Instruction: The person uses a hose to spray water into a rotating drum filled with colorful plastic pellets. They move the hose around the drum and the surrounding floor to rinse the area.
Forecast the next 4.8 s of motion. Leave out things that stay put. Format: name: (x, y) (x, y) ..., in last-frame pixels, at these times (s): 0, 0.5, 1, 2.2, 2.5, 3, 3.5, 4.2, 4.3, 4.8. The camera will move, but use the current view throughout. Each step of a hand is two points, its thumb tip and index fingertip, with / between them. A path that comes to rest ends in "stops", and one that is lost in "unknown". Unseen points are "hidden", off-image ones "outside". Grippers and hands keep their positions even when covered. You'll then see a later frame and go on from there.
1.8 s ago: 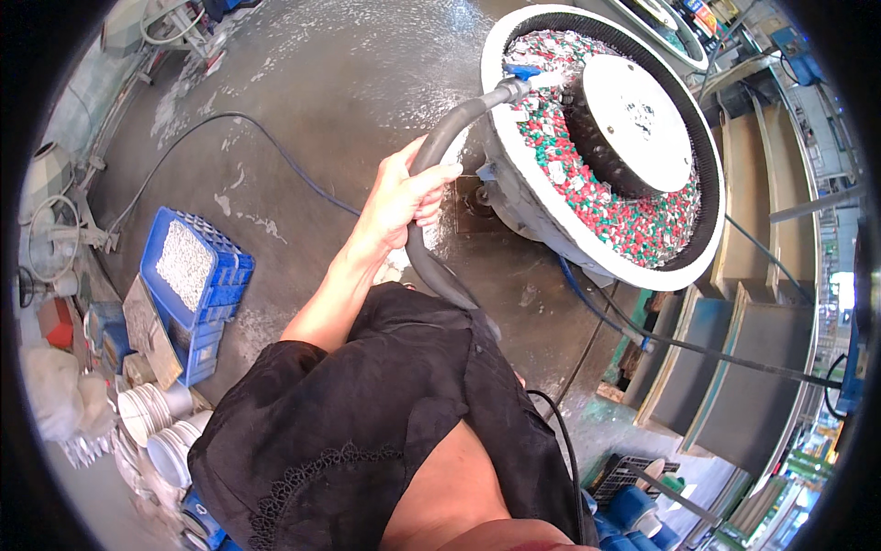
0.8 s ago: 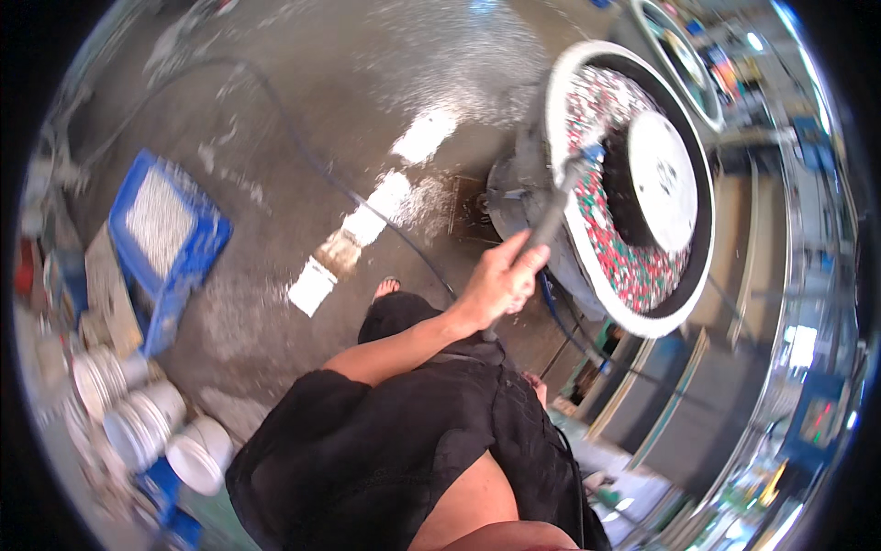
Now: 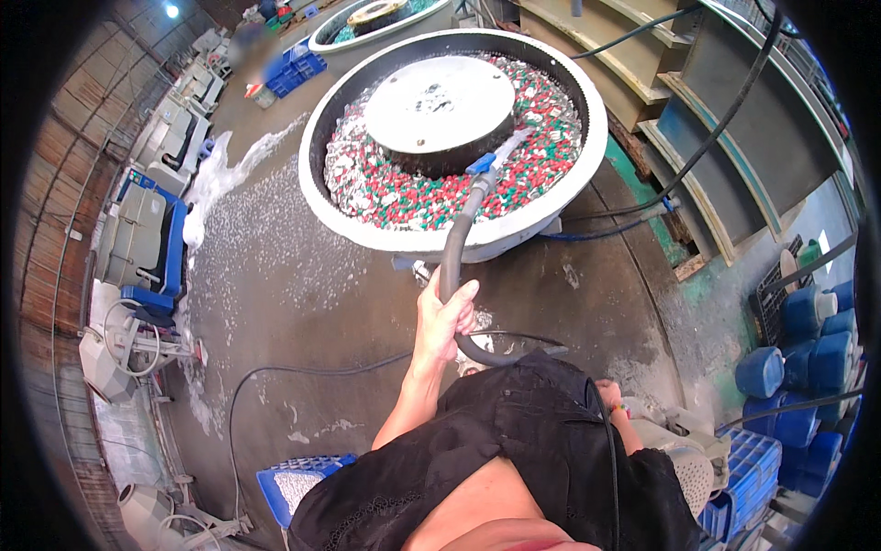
grey water hose with blue valve: (453, 252) (521, 263) (416, 302) (256, 294) (251, 294) (263, 303) (307, 295) (410, 241) (413, 232) (469, 243)
left hand: (470, 281)/(463, 267) (548, 285)/(522, 257) (439, 304)/(421, 292) (265, 304)/(269, 291) (262, 308)/(264, 291) (261, 314)/(276, 309) (299, 307)/(316, 313) (423, 271)/(424, 248) (429, 261)/(428, 236) (487, 271)/(480, 245)
right hand: (595, 387)/(593, 386) (624, 363)/(621, 366) (614, 333)/(612, 334) (532, 391)/(530, 387) (528, 387)/(528, 381) (543, 378)/(542, 373) (520, 410)/(519, 403) (565, 399)/(562, 393) (574, 387)/(570, 381) (596, 374)/(593, 369)

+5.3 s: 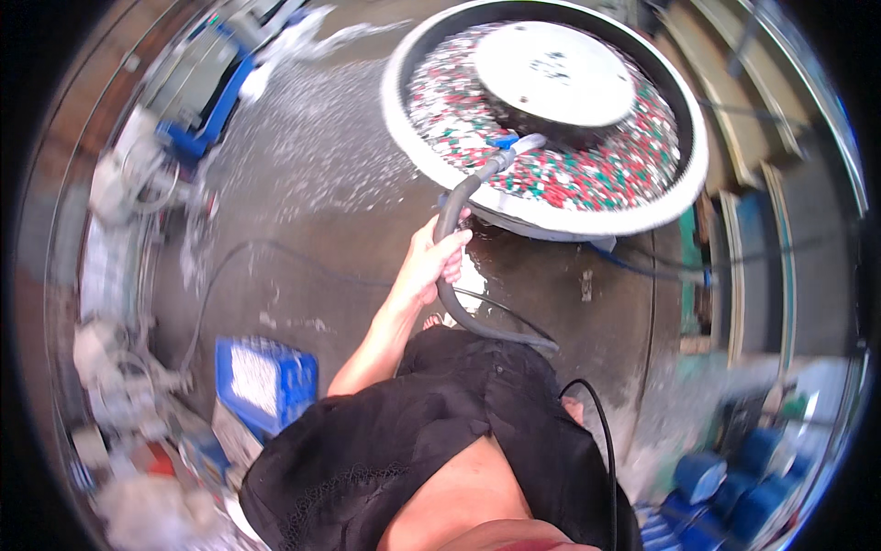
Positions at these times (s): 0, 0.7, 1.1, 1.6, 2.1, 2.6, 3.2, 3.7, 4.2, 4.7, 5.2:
grey water hose with blue valve: (450, 211) (313, 190) (279, 163) (271, 163) (296, 171) (356, 216) (350, 236) (327, 230) (349, 226) (399, 239) (363, 235)
left hand: (462, 240)/(460, 221) (326, 203)/(331, 183) (279, 183)/(292, 161) (266, 191)/(282, 170) (293, 201)/(305, 187) (352, 256)/(371, 237) (358, 266)/(371, 247) (337, 260)/(345, 239) (354, 258)/(364, 242) (392, 278)/(407, 260) (370, 264)/(381, 246)
right hand: (560, 398)/(556, 395) (543, 347)/(545, 340) (484, 341)/(484, 337) (469, 336)/(474, 330) (467, 367)/(472, 360) (497, 388)/(500, 380) (522, 416)/(522, 411) (514, 382)/(512, 373) (502, 389)/(503, 382) (502, 391)/(503, 384) (513, 399)/(513, 391)

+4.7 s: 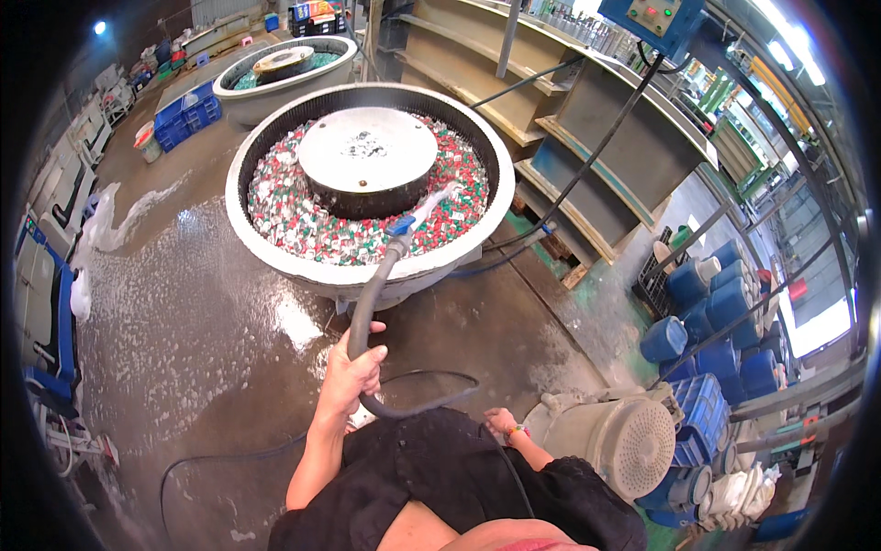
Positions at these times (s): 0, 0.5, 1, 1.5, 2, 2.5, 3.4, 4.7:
grey water hose with blue valve: (362, 314) (318, 337) (267, 352) (292, 355) (279, 367) (282, 358) (393, 305) (371, 276)
left hand: (381, 351)/(378, 331) (345, 358)/(338, 340) (301, 363)/(291, 344) (323, 372)/(316, 353) (306, 391)/(298, 373) (286, 404)/(276, 381) (405, 353)/(400, 339) (302, 457)/(294, 446)

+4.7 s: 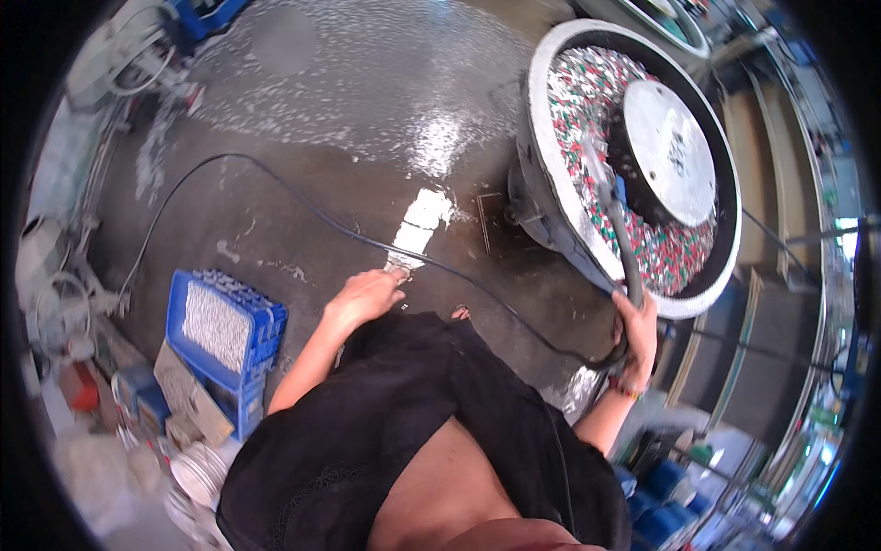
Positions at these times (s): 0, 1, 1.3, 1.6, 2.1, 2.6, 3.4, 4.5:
grey water hose with blue valve: (629, 264) (600, 151) (597, 111) (604, 110) (526, 73) (490, 76) (472, 101) (586, 89)
left hand: (401, 294)/(402, 277) (333, 139)/(338, 136) (363, 75)/(367, 71) (405, 78)/(409, 78) (408, 64)/(415, 65) (324, 58)/(330, 57) (322, 59)/(329, 59) (425, 62)/(432, 63)
right hand: (617, 293)/(620, 287) (578, 161)/(589, 164) (579, 117)/(588, 124) (583, 117)/(592, 124) (497, 80)/(511, 82) (471, 81)/(479, 83) (449, 107)/(458, 109) (572, 88)/(570, 94)

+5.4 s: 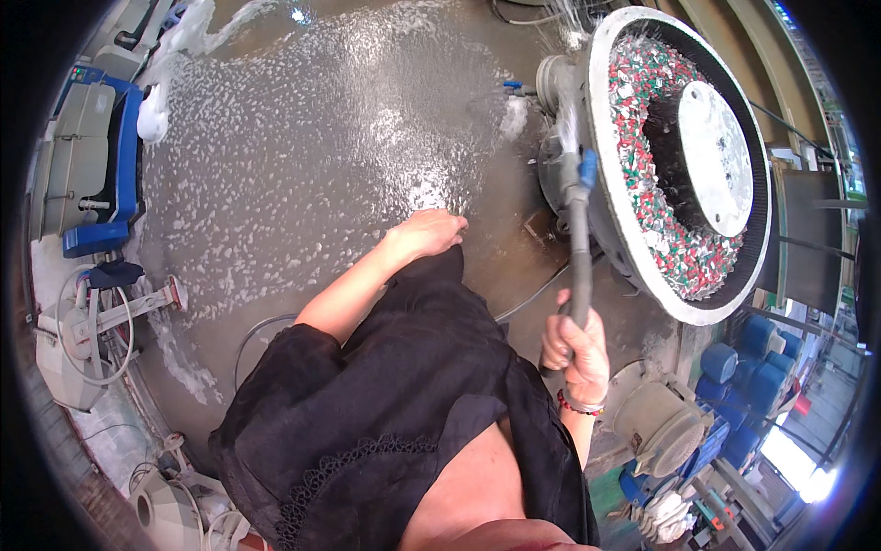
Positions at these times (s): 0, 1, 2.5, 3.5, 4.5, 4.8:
grey water hose with blue valve: (581, 282) (330, 248) (225, 330) (200, 325) (174, 247) (166, 224)
left hand: (458, 243)/(460, 228) (285, 295)/(286, 284) (259, 377)/(259, 376) (237, 414)/(236, 410) (173, 339)/(177, 336) (158, 306)/(163, 302)
right hand: (568, 317)/(560, 299) (330, 262)/(338, 265) (235, 322)/(232, 322) (210, 322)/(210, 321) (182, 247)/(180, 243) (174, 222)/(172, 219)

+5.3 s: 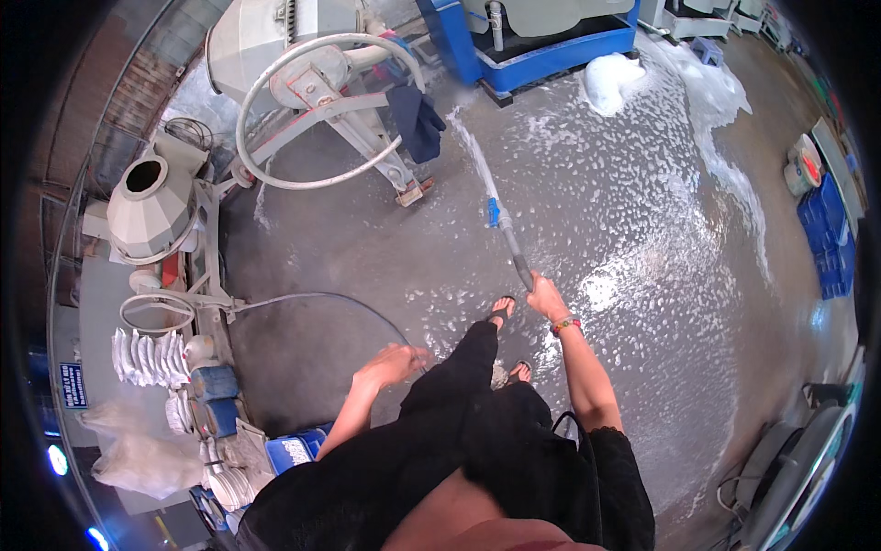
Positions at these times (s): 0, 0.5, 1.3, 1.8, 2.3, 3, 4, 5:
grey water hose with blue valve: (522, 269) (546, 238) (623, 299) (593, 428) (620, 537) outside hidden outside
left hand: (422, 362)/(428, 353) (439, 241)/(446, 235) (561, 323)/(587, 305) (563, 434)/(590, 416) (602, 533)/(610, 534) outside unknown
right hand: (533, 293)/(531, 275) (545, 257)/(545, 253) (608, 288)/(612, 294) (600, 469)/(596, 457) (352, 484)/(352, 479) outside unknown

